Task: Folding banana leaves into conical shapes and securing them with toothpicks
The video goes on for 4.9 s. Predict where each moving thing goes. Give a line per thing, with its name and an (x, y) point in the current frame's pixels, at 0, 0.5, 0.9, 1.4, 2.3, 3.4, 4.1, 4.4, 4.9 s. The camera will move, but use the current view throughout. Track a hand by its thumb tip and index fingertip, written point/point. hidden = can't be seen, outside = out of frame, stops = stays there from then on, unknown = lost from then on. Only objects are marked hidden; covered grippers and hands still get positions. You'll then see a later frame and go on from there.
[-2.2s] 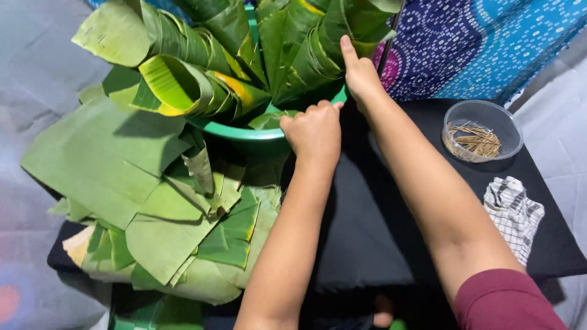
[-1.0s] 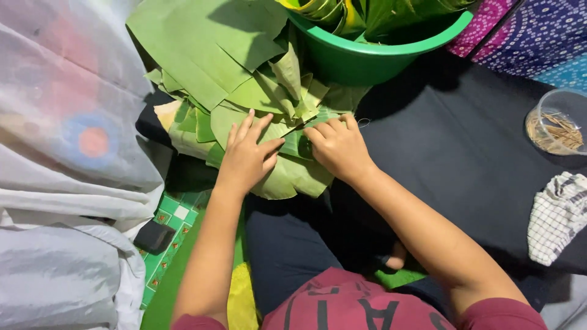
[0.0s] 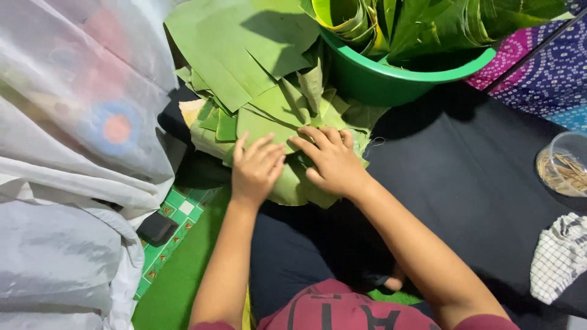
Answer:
banana leaf piece with a small slit: (275, 133) (364, 175) (504, 233) (480, 232) (485, 241) (467, 234) (488, 244) (472, 243) (486, 237)
white checkered cloth: (559, 257) (559, 257) (559, 257) (573, 237) (417, 187) (534, 207) (522, 208) (519, 209) (471, 199)
left hand: (283, 154)/(287, 148) (309, 179)/(322, 170) (415, 158)/(416, 152) (433, 198)/(443, 192) (383, 201)/(387, 184) (386, 198)/(401, 185) (391, 202)/(409, 185) (391, 199)/(407, 181) (392, 200)/(395, 189)
right hand: (313, 165)/(294, 138) (407, 190)/(387, 187) outside (544, 252)/(554, 240) (400, 205)/(402, 186) (509, 214)/(505, 195) (482, 217)/(485, 196) (474, 213)/(477, 194) (402, 208)/(411, 187)

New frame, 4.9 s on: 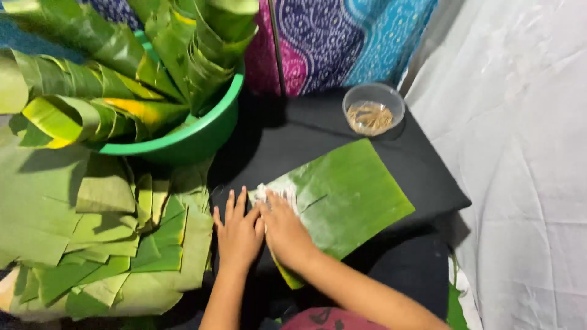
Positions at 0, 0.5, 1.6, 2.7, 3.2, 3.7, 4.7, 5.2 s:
banana leaf piece with a small slit: (332, 202) (319, 209) (315, 210) (319, 205) (318, 209) (304, 236) (316, 205) (318, 204)
white checkered cloth: (277, 194) (359, 164) (372, 195) (393, 173) (423, 205) (423, 205) (423, 205) (487, 168)
left hand: (261, 219)/(260, 207) (253, 219)/(259, 200) (256, 220)/(257, 201) (277, 221)/(267, 199) (283, 276)/(297, 241) (225, 264)/(227, 244) (270, 221)/(224, 183) (271, 212)/(265, 188)
right hand: (265, 223)/(262, 201) (361, 173)/(350, 160) (385, 193)/(372, 174) (404, 170)/(395, 156) (385, 248)/(361, 210) (392, 255)/(370, 235) (388, 211)/(404, 181) (469, 166)/(492, 129)

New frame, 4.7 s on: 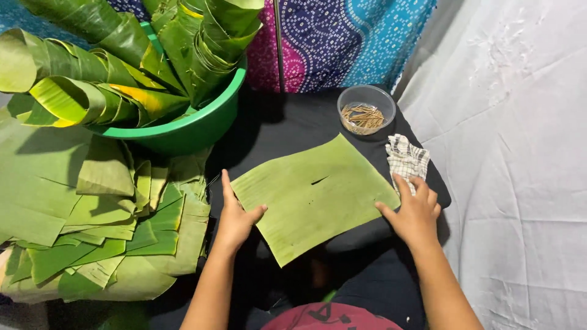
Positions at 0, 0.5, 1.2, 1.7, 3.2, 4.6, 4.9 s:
white checkered cloth: (407, 162) (471, 138) (269, 172) (303, 157) (322, 176) (325, 165) (368, 150)
left hand: (268, 207)/(224, 168) (268, 198)/(264, 176) (271, 215)/(248, 191) (274, 213)/(247, 191) (254, 211)/(255, 194) (257, 210)/(258, 200) (260, 212)/(264, 202)
right hand: (380, 204)/(396, 177) (456, 160)/(478, 126) (284, 192)/(270, 176) (305, 179)/(302, 167) (333, 197)/(320, 183) (325, 188)/(316, 166) (371, 168)/(363, 152)

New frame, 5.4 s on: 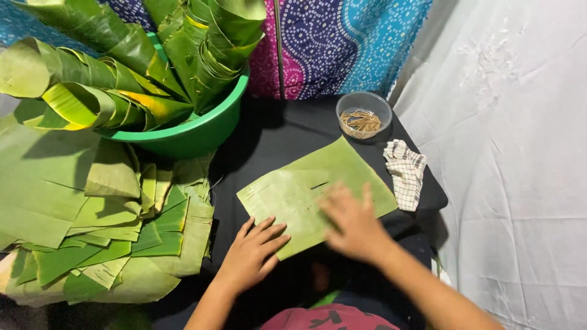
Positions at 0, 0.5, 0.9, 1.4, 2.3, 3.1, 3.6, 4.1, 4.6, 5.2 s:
banana leaf piece with a small slit: (312, 194) (290, 204) (298, 225) (291, 219) (299, 230) (296, 236) (291, 229) (298, 237) (309, 229) (300, 203)
left hand: (275, 259)/(288, 234) (301, 257)/(252, 213) (279, 253)/(259, 207) (269, 264)/(256, 213) (248, 247)/(256, 221) (250, 233)/(251, 236) (246, 226)/(243, 237) (284, 278)/(284, 232) (300, 298)/(297, 239) (283, 245)/(296, 242)
right hand: (332, 230)/(321, 198) (287, 219)/(278, 214) (282, 210)/(276, 202) (300, 230)/(292, 219) (318, 231)/(304, 230) (331, 241)/(314, 240) (323, 222)/(306, 212) (318, 241)/(308, 235) (324, 190)/(327, 183) (311, 239)/(308, 217)

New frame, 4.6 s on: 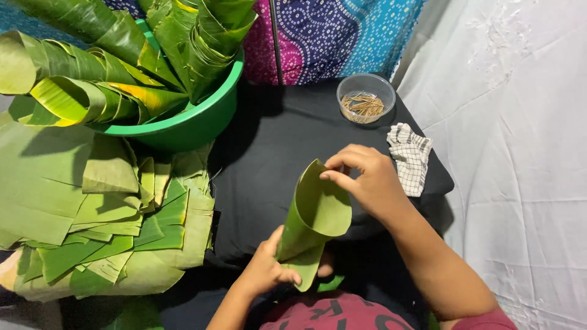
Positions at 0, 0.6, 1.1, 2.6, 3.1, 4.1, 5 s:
banana leaf piece with a small slit: (312, 218) (303, 192) (303, 197) (312, 142) (297, 137) (291, 185) (289, 194)
wooden toothpick: hidden hidden hidden hidden (338, 105) (319, 199) hidden
left hand: (304, 287)/(301, 228) (287, 234)/(299, 231) (311, 229)/(304, 179) (313, 160)/(311, 150) (312, 154)/(311, 143) (307, 204)/(313, 188) (304, 214)/(306, 198)
right hand: (327, 178)/(329, 170) (315, 228)/(311, 206) (316, 220)/(315, 199) (344, 109)/(347, 109) (333, 126)/(328, 124) (319, 202)/(322, 205) (313, 207)/(333, 215)

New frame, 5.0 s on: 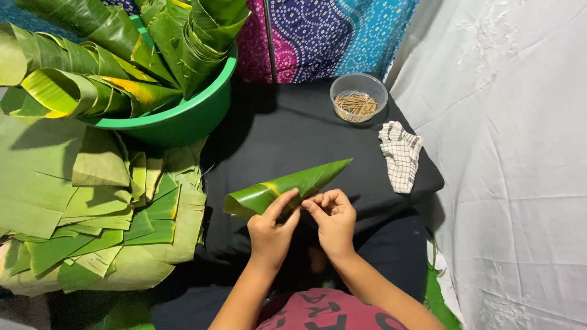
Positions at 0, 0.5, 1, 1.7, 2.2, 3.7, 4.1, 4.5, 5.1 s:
banana leaf piece with a small slit: (283, 188) (284, 190) (287, 193) (286, 193) (278, 192) (302, 227) (298, 245) (291, 226) (281, 221)
left hand: (296, 207)/(298, 191) (291, 207)/(292, 187) (294, 207)/(293, 189) (291, 207)/(289, 189) (284, 200)/(275, 182) (289, 227)/(275, 199) (285, 229)/(283, 224) (277, 228)/(268, 208) (267, 224)/(256, 204)
right hand: (305, 201)/(324, 208) (300, 207)/(302, 206) (301, 205)/(299, 209) (298, 204)/(297, 208) (293, 204)/(295, 204) (300, 211)/(300, 196) (293, 217)/(298, 203) (288, 221)/(284, 196) (281, 216)/(278, 193)

